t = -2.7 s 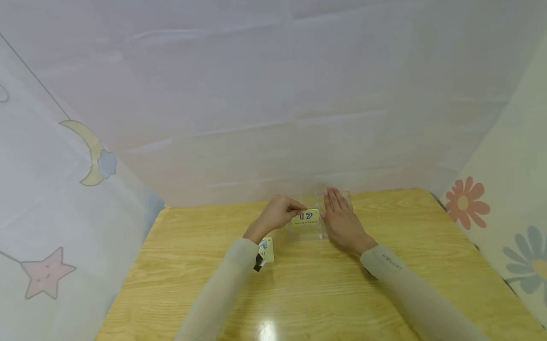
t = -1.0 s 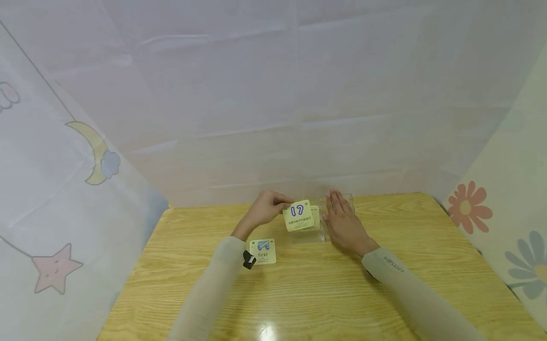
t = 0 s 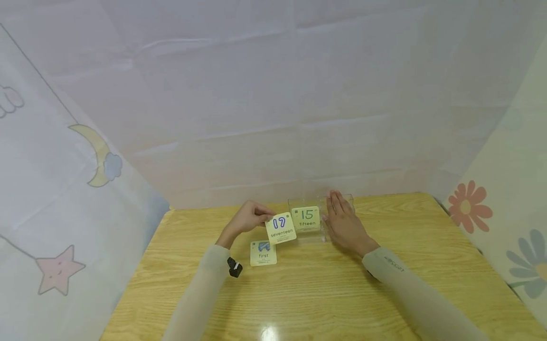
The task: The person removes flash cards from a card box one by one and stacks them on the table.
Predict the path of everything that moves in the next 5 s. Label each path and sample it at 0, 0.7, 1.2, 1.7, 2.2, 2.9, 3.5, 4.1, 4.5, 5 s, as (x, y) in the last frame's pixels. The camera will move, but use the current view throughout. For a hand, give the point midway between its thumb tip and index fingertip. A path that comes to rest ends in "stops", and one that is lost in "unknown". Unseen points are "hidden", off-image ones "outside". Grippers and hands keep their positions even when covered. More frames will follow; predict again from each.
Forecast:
flash card with blue 17: (280, 228) (270, 240) (266, 246) (264, 250) stops
left hand: (279, 217) (269, 229) (266, 235) (264, 239) (263, 240) (264, 240) (265, 239) (265, 236) (266, 233) (271, 229)

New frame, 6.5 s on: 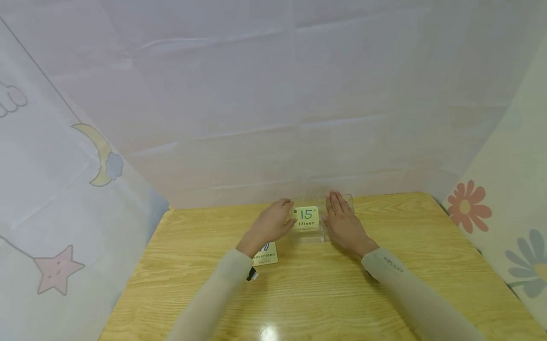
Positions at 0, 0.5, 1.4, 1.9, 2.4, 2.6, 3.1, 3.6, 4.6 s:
left hand: (300, 212) (308, 214) (313, 216) (313, 216) (313, 216) (314, 217) (313, 218) (312, 217) (310, 214)

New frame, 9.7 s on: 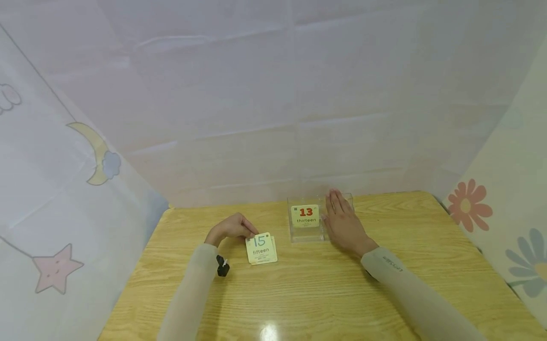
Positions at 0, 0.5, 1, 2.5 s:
left hand: (260, 237) (262, 237) (264, 233) (291, 208)

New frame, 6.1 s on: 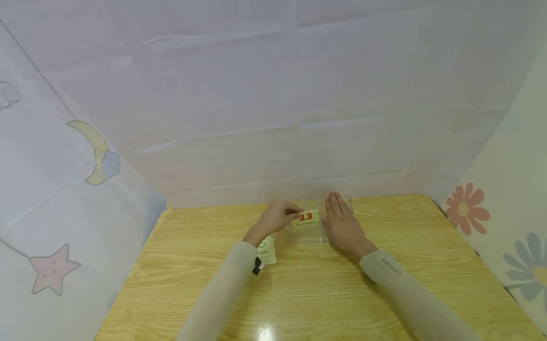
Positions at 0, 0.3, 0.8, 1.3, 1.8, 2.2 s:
flash card with red 13: (305, 220) (304, 217) (300, 209) (293, 209) (281, 217) (271, 223)
left hand: (309, 215) (308, 210) (300, 201) (288, 199) (276, 209) (266, 215)

